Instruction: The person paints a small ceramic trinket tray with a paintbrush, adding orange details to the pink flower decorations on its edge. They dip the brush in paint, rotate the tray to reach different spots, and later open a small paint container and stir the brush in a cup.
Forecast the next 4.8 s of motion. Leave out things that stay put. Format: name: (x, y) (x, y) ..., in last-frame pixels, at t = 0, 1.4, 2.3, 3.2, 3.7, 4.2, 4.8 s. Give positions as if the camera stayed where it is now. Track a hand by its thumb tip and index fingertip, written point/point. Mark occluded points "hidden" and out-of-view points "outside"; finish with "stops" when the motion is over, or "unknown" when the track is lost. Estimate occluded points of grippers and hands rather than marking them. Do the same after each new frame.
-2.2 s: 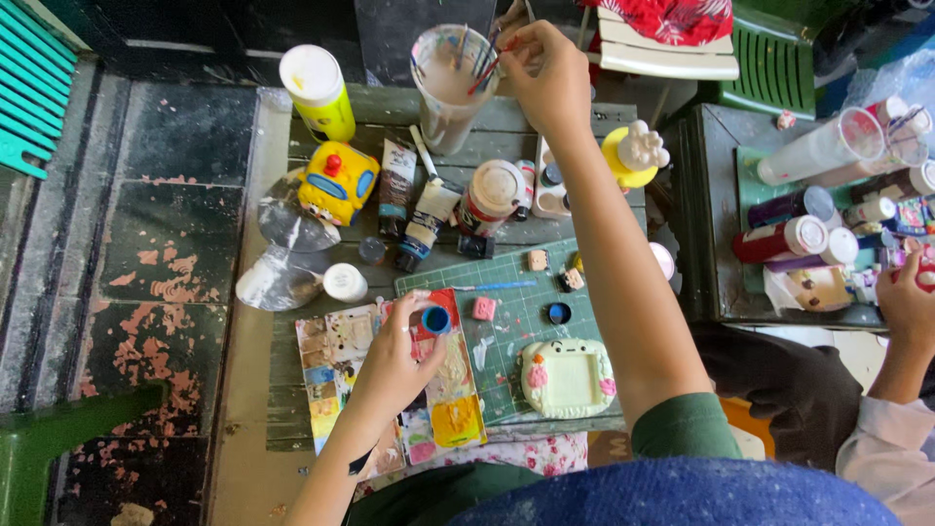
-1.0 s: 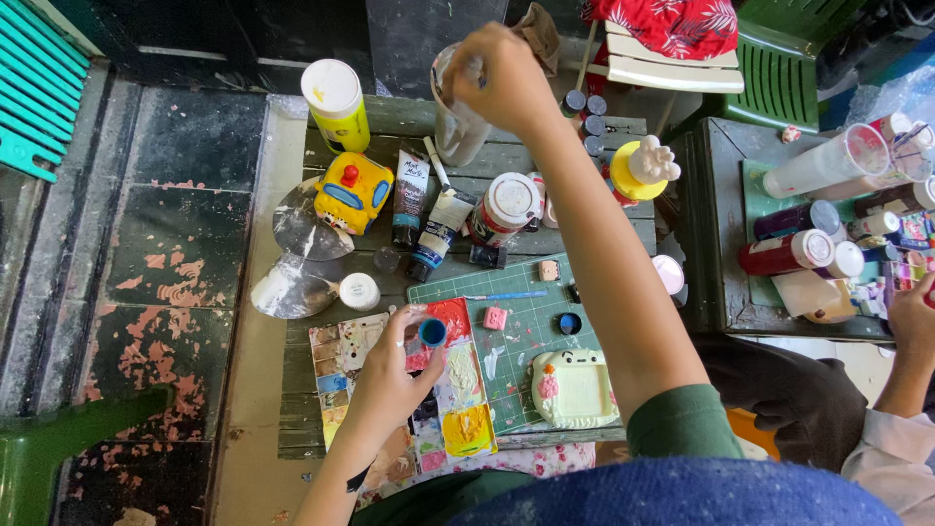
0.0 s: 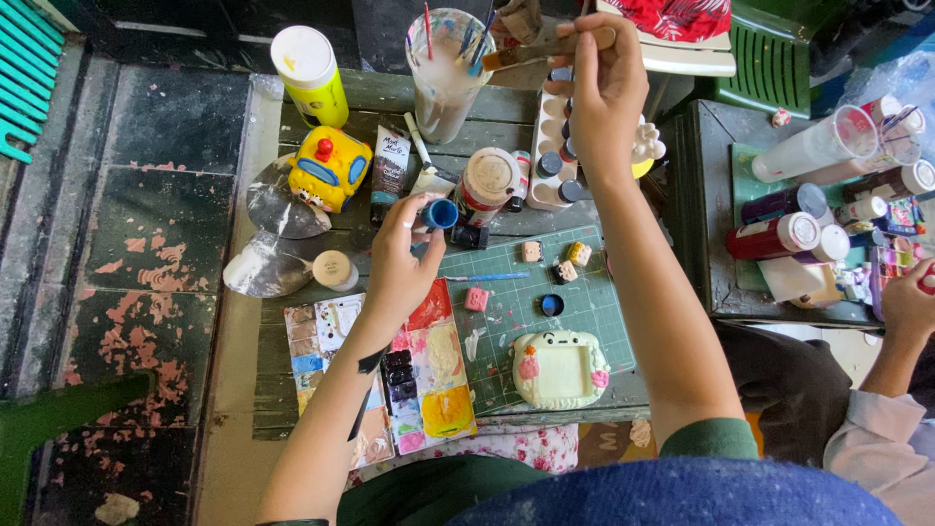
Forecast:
small blue paint pot: (440, 213) (488, 262) (481, 266) (477, 274) (455, 298) (444, 300) (439, 302)
wide flat paintbrush: (544, 50) (528, 282) (504, 304) (543, 315) (484, 56) (474, 44) (474, 44)
left hand: (440, 230)/(434, 195) (473, 274)/(484, 242) (465, 275)/(474, 242) (466, 283)/(466, 249) (459, 311)/(441, 277) (446, 318)/(434, 283) (443, 319)/(432, 285)
right hand: (583, 36)/(580, 23) (588, 310)/(592, 318) (525, 369)/(535, 369) (594, 365)/(606, 372) (527, 43)/(526, 29) (497, 67)/(505, 54) (505, 52)/(509, 43)

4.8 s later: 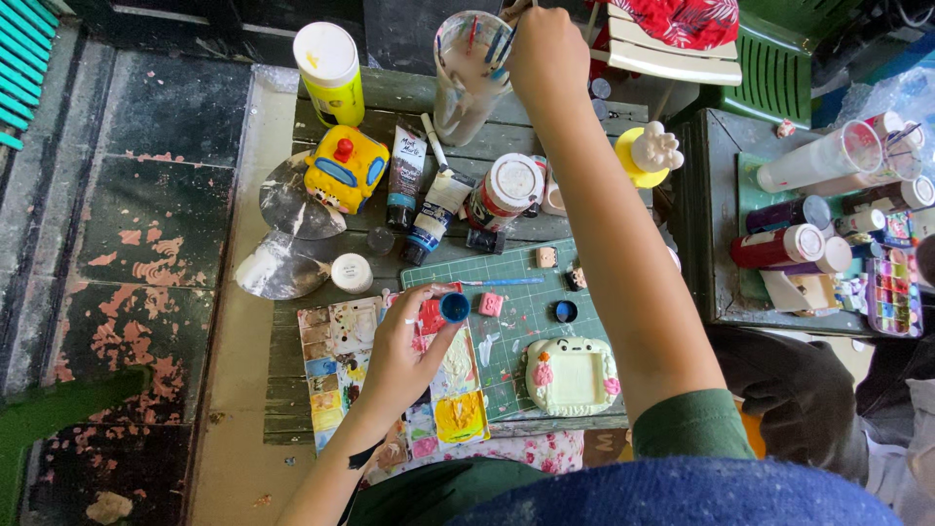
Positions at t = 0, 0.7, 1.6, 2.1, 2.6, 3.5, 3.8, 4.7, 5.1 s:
small blue paint pot: (453, 307) (439, 306) (443, 301) (446, 306) (435, 299) (471, 311) (479, 316) (485, 319) (494, 323)
thin red paintbrush: (472, 35) (472, 35) (472, 28) (476, 2) (531, 9) (587, 364) (561, 357) (575, 361) (582, 362)
left hand: (456, 324)/(447, 290) (444, 323)/(432, 290) (448, 319)/(431, 285) (450, 323)/(436, 291) (441, 318)/(427, 284) (462, 327)/(460, 293) (469, 329)/(470, 296) (478, 330)/(478, 299) (482, 336)/(485, 306)
right hand: (521, 54)/(525, 46) outside/(596, 7) (490, 42)/(483, 15) (473, 10)/(484, 3) outside (615, 382)/(599, 365) (546, 366)/(555, 355) (559, 370)/(564, 359) (582, 358)/(579, 359)

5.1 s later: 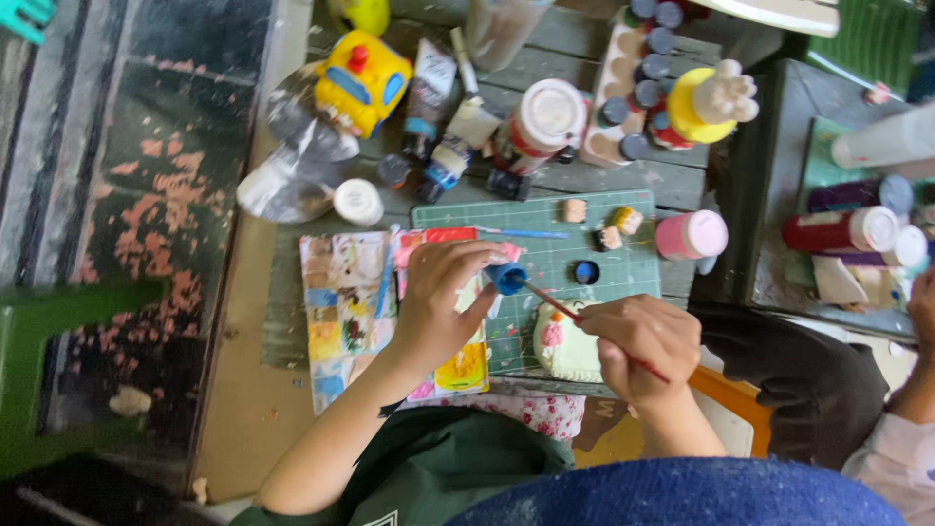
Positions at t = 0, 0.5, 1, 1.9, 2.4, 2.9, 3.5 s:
small blue paint pot: (505, 278) (482, 305) (444, 365) (289, 364) (301, 361) (325, 375) (349, 385)
thin red paintbrush: (596, 330) (567, 353) (553, 392) (447, 357) (436, 372) (476, 378) (432, 399)
left hand: (492, 290)/(499, 258) (475, 317)/(469, 286) (438, 376)/(428, 351) (299, 372)/(266, 358) (309, 371)/(280, 353) (324, 386)/(305, 364) (340, 394)/(334, 376)
right hand: (596, 326)/(593, 327) (586, 348)/(577, 346) (584, 393)/(568, 384) (465, 352)/(456, 349) (455, 379)/(454, 375) (488, 382)/(495, 377) (435, 402)/(442, 400)

